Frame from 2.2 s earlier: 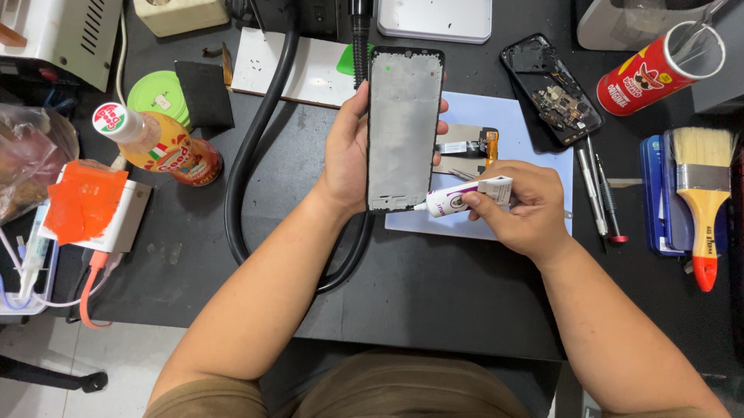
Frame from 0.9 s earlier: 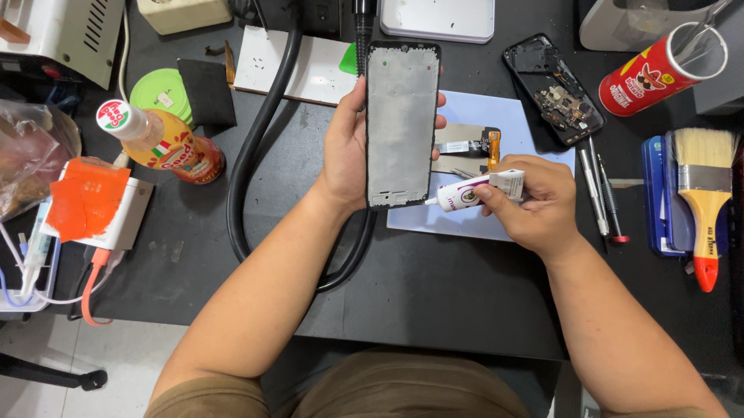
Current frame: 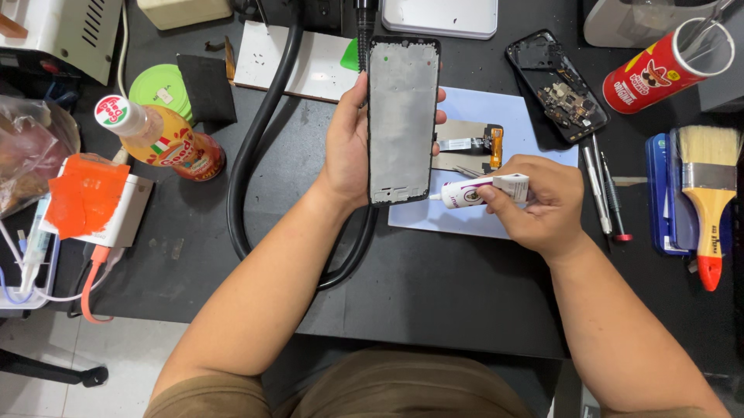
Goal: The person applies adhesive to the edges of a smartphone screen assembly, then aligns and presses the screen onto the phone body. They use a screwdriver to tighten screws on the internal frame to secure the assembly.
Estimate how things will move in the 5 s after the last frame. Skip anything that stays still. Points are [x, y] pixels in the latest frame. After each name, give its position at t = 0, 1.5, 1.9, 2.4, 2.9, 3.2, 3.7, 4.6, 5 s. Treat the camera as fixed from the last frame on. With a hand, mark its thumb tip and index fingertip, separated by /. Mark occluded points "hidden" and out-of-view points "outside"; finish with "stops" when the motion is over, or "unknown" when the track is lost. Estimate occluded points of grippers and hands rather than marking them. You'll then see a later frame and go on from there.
black phone frame with grey inner plate: [403, 120] [419, 159] [418, 156] [422, 167] [426, 174] stops
white and purple glue tube: [482, 190] [516, 130] [511, 127] [513, 125] [503, 134] [498, 140] stops
left hand: [360, 75]/[430, 69] [382, 94]/[468, 109] [380, 93]/[461, 104] [387, 99]/[462, 118] [392, 106]/[457, 128] [397, 112]/[456, 146] [400, 111]/[456, 136] stops
right hand: [481, 186]/[488, 187] [509, 134]/[503, 124] [506, 137]/[502, 125] [503, 138]/[506, 122] [497, 138]/[502, 123] [492, 145]/[502, 127] [491, 144]/[500, 130] stops

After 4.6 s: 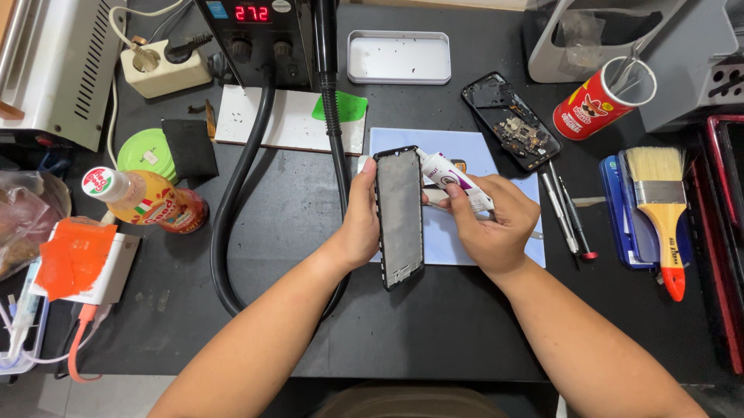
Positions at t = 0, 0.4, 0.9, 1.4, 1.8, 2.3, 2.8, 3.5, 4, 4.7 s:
black phone frame with grey inner plate: [399, 216] [400, 217] [401, 217] [399, 216] [401, 212] [416, 216] [416, 217] [412, 213] [409, 209] [403, 203]
white and purple glue tube: [456, 182] [456, 185] [456, 185] [454, 186] [455, 187] [455, 189] [453, 190] [450, 192] stops
left hand: [368, 161]/[423, 177] [370, 162]/[424, 176] [370, 162]/[423, 176] [368, 159]/[422, 174] [362, 163]/[416, 165] [380, 180]/[420, 168] [379, 179]/[420, 168] [373, 176]/[413, 162] [369, 175]/[409, 162] [360, 171]/[403, 156]
right hand: [451, 184]/[456, 175] [450, 186]/[455, 177] [452, 184]/[456, 177] [451, 186]/[456, 180] [451, 188]/[458, 181] [449, 190]/[454, 181] [446, 191]/[452, 185] [446, 193]/[450, 189] [446, 195]/[448, 192] [442, 199]/[447, 192]

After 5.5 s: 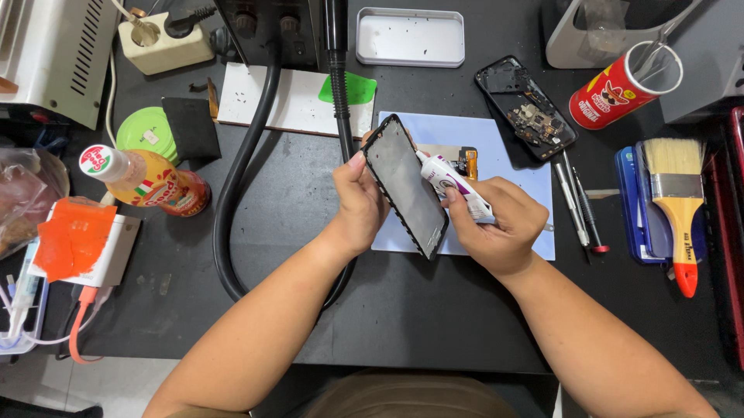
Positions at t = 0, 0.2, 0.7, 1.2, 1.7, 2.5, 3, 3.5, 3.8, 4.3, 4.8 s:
black phone frame with grey inner plate: [406, 186] [404, 184] [398, 179] [391, 175] [385, 170] [376, 164] [370, 161] [363, 156] [361, 155] [356, 152] [353, 151]
left hand: [357, 150]/[406, 136] [351, 149]/[409, 138] [342, 146]/[397, 132] [333, 146]/[387, 126] [323, 143]/[383, 120] [312, 142]/[372, 116] [305, 141]/[367, 111] [296, 142]/[357, 108] [292, 142]/[353, 107] [288, 143]/[347, 108] [284, 142]/[342, 105]

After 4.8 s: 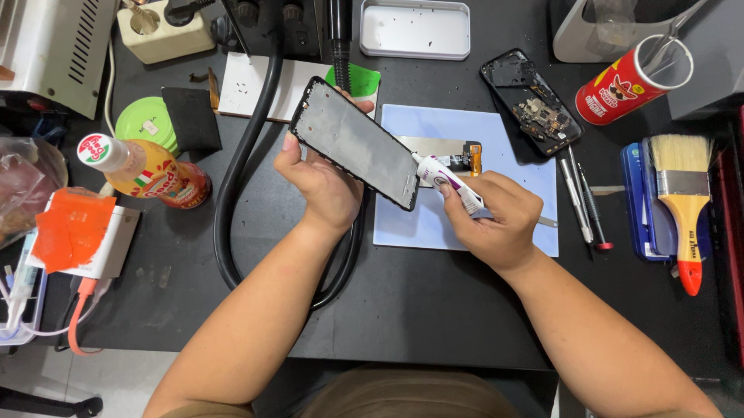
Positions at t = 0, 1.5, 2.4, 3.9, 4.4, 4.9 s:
black phone frame with grey inner plate: [355, 143] [346, 140] [359, 158] [368, 168] [375, 175] [378, 171]
white and purple glue tube: [451, 185] [461, 178] [560, 122] [407, 123] [416, 129] [419, 121]
left hand: [284, 133]/[344, 95] [271, 132]/[331, 94] [286, 122]/[361, 99] [307, 108]/[403, 115] [319, 114]/[410, 119] [325, 108]/[422, 120]
right hand: [446, 186]/[453, 175] [457, 178]/[467, 175] [568, 152]/[585, 138] [423, 160]/[421, 141] [437, 120]/[445, 112] [458, 109]/[466, 80]

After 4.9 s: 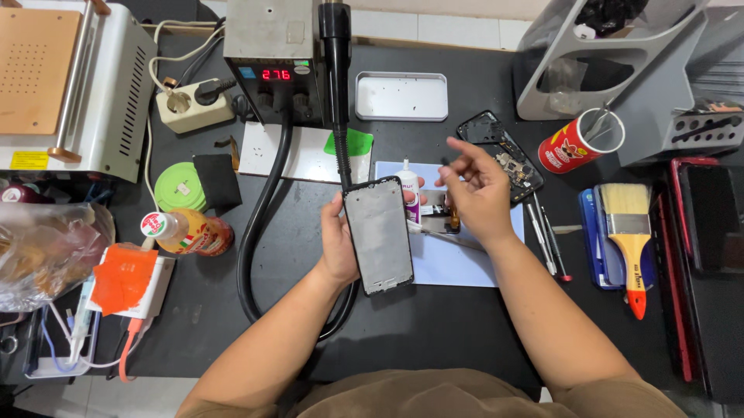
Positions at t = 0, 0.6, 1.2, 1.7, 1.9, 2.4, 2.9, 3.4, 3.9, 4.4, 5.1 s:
black phone frame with grey inner plate: [379, 236] [384, 240] [391, 246] [393, 248] [393, 248] [393, 248] [390, 248] [388, 248] [389, 248] [386, 243] [362, 221]
white and purple glue tube: [409, 196] [417, 203] [425, 210] [428, 211] [427, 211] [427, 211] [426, 214] [426, 216] [427, 216] [423, 211] [432, 140]
small black glue cap: hidden [442, 157] [441, 164] [444, 163] [443, 164] [440, 170] [426, 183] [427, 185] [425, 180] [420, 177] [413, 156]
left hand: [336, 189]/[412, 193] [348, 196]/[416, 200] [358, 202]/[419, 204] [365, 208]/[418, 200] [364, 208]/[418, 200] [365, 209]/[419, 200] [357, 204]/[414, 201] [355, 200]/[415, 204] [356, 199]/[416, 203] [350, 192]/[411, 198] [308, 181]/[372, 165]
right hand: [443, 173]/[448, 151] [445, 161]/[449, 144] [441, 164]/[447, 154] [444, 161]/[452, 154] [444, 162]/[452, 154] [440, 166]/[446, 157] [430, 183]/[427, 170] [431, 182]/[426, 148] [425, 181]/[421, 155] [426, 191]/[416, 178] [420, 149]/[426, 117]

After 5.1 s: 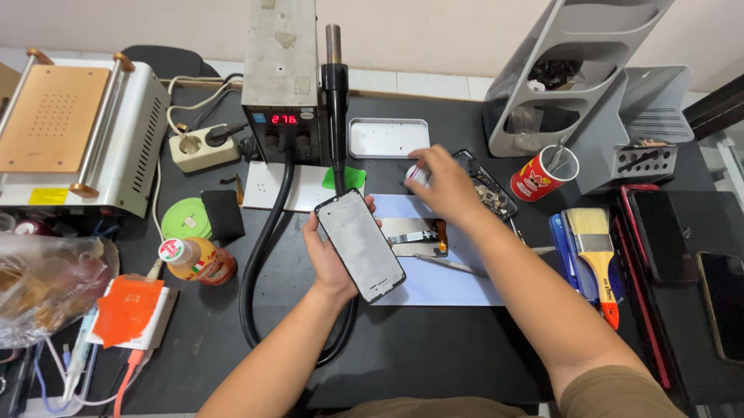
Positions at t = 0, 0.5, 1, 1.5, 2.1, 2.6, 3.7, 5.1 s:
black phone frame with grey inner plate: [359, 246] [360, 246] [360, 245] [362, 245] [363, 243] [375, 237] [360, 235] [376, 240]
phone screen panel with orange flex cable: [410, 237] [410, 237] [410, 237] [410, 237] [410, 237] [410, 237] [407, 237] [454, 232]
metal tweezers: [459, 266] [459, 266] [494, 263] [533, 273] [526, 254] stops
left hand: [311, 212]/[367, 197] [314, 212]/[370, 201] [316, 212]/[371, 200] [318, 211]/[376, 199] [315, 208]/[372, 197] [321, 217]/[362, 198] [320, 210]/[369, 196] [367, 245]/[367, 207]
right hand: [408, 184]/[412, 157] [442, 255]/[449, 230] [487, 280]/[487, 269] [506, 265]/[516, 249] [436, 230]/[438, 204] [393, 295]/[410, 215] [416, 259]/[409, 212] [454, 255]/[461, 222]

